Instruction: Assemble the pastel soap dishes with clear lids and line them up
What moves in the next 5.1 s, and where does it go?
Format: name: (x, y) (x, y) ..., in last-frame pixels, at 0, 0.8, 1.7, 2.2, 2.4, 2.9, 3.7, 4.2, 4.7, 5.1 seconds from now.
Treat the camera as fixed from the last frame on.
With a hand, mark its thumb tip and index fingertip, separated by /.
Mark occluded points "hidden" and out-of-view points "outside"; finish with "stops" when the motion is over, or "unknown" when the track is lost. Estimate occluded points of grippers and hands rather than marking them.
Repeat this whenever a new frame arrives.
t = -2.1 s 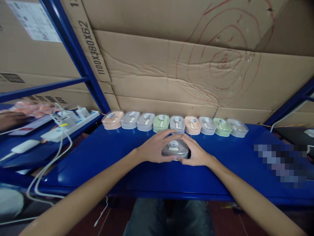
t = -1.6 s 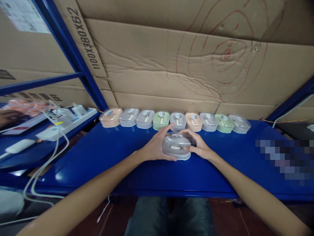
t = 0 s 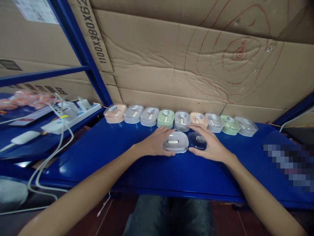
clear oval lid with sticker: (199, 141) (206, 142) stops
lavender-gray slotted soap tray: (176, 142) (176, 143) (174, 143) (175, 142) (175, 141) (186, 134) (173, 160) stops
cream soap dish base: hidden hidden hidden hidden (176, 151) (168, 138) (172, 137) stops
left hand: (176, 157)/(177, 132) (176, 157)/(179, 129) (173, 156)/(177, 128) (171, 155)/(177, 131) (172, 156)/(176, 126) (170, 148)/(171, 128) (166, 134)/(169, 131) (164, 134)/(169, 131) (164, 135)/(169, 131) (169, 136)/(170, 130)
right hand: (189, 150)/(186, 128) (178, 154)/(173, 140) (178, 154)/(176, 140) (178, 153)/(176, 139) (179, 149)/(176, 137) (193, 142)/(190, 131) (181, 162)/(179, 145) (192, 138)/(197, 146) (192, 139)/(197, 146) (189, 152)/(188, 143)

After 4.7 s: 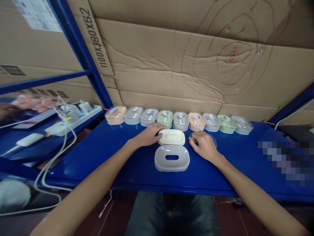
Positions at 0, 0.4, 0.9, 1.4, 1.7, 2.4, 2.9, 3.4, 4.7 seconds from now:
clear oval lid with sticker: (205, 140) (205, 140) (205, 140) (205, 140) (205, 140) (205, 140) (205, 140) (198, 138) (183, 141)
lavender-gray slotted soap tray: (172, 158) (172, 158) (172, 158) (183, 138) (177, 137) (174, 141) (173, 142) (175, 143) (183, 146)
cream soap dish base: (171, 137) (171, 137) (173, 137) (169, 143) (172, 147) (173, 149) hidden hidden hidden
left hand: (163, 134)/(168, 131) (168, 136)/(169, 130) (167, 145)/(171, 132) (166, 149)/(172, 127) (168, 153)/(171, 120) (170, 155)/(175, 126) (170, 156)/(175, 135) (169, 156)/(173, 135) (180, 159)/(179, 136)
right hand: (190, 138)/(195, 145) (187, 150)/(186, 142) (177, 171)/(169, 153) (186, 152)/(185, 135) (182, 149)/(178, 135) (177, 153)/(173, 140) (177, 153)/(172, 142) (192, 141)/(191, 134) (181, 154)/(180, 138)

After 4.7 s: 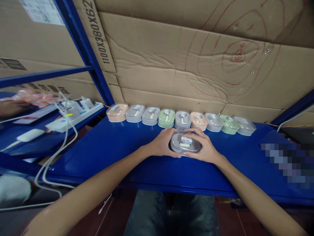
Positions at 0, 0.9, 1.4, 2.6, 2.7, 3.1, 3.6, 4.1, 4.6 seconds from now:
clear oval lid with sticker: (186, 141) (185, 142) (183, 144) (184, 142) (185, 142) (183, 143) (200, 145) (249, 149) (257, 148)
lavender-gray slotted soap tray: (184, 146) (184, 146) (183, 147) (183, 145) (184, 145) (183, 146) (198, 149) (247, 152) (255, 151)
left hand: (181, 159)/(181, 135) (182, 159)/(182, 134) (182, 159)/(185, 136) (182, 159)/(182, 132) (182, 159)/(183, 130) (182, 159)/(186, 132) (182, 159)/(183, 128) (182, 157)/(184, 136) (181, 155)/(183, 138)
right hand: (183, 154)/(182, 137) (182, 154)/(180, 139) (182, 156)/(177, 138) (182, 156)/(181, 135) (183, 156)/(183, 134) (183, 157)/(181, 136) (196, 158)/(201, 142) (244, 154)/(259, 147) (248, 154)/(267, 147)

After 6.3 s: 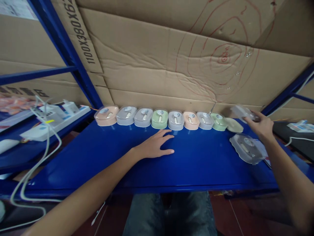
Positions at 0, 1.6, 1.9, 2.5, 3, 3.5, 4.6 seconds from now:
clear oval lid with sticker: (243, 111) (178, 141) (175, 136) (172, 133) (176, 141) (176, 142) (204, 138)
lavender-gray slotted soap tray: (243, 115) (177, 145) (175, 140) (172, 137) (175, 145) (174, 146) (169, 144)
cream soap dish base: (234, 125) (232, 123) (244, 112) (173, 150) hidden hidden hidden
left hand: (175, 152)/(176, 137) (174, 157)/(177, 130) (173, 152)/(174, 126) (170, 150)/(171, 125) (172, 159)/(173, 132) (169, 159)/(173, 134) (163, 156)/(171, 138)
right hand: (244, 116)/(250, 112) (228, 127)/(235, 127) (239, 118)/(247, 115) (179, 158)/(176, 130) (181, 159)/(178, 130) (179, 159)/(176, 132) (205, 146)/(204, 130)

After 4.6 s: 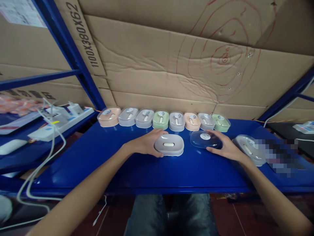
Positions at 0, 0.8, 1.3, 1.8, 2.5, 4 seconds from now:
lavender-gray slotted soap tray: (169, 145) (173, 146) (173, 146) (172, 147) (173, 146) (186, 156)
left hand: (163, 157)/(171, 139) (169, 160)/(175, 138) (170, 160)/(174, 143) (170, 160)/(174, 140) (169, 159)/(175, 138) (164, 150)/(166, 133)
right hand: (206, 147)/(205, 131) (178, 157)/(172, 133) (172, 158)/(168, 145) (172, 158)/(169, 144) (172, 157)/(169, 144) (186, 169)/(182, 153)

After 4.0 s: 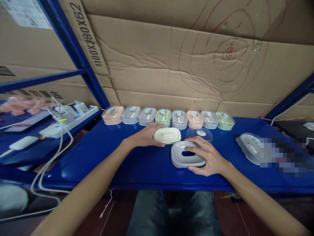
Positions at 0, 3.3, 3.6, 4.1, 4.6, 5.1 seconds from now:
lavender-gray slotted soap tray: (188, 154) (184, 156) (183, 155) (184, 155) (181, 143) (173, 143)
cream soap dish base: (167, 136) (167, 137) (167, 135) (167, 136) (165, 142) hidden
left hand: (166, 148)/(168, 131) (162, 127)/(160, 119) (166, 146)/(168, 132) (166, 145)/(166, 131) (170, 157)/(171, 127) (169, 159)/(170, 127)
right hand: (188, 167)/(183, 151) (184, 169)/(179, 148) (184, 168)/(180, 148) (184, 169)/(180, 148) (181, 156)/(179, 136) (172, 155)/(170, 138)

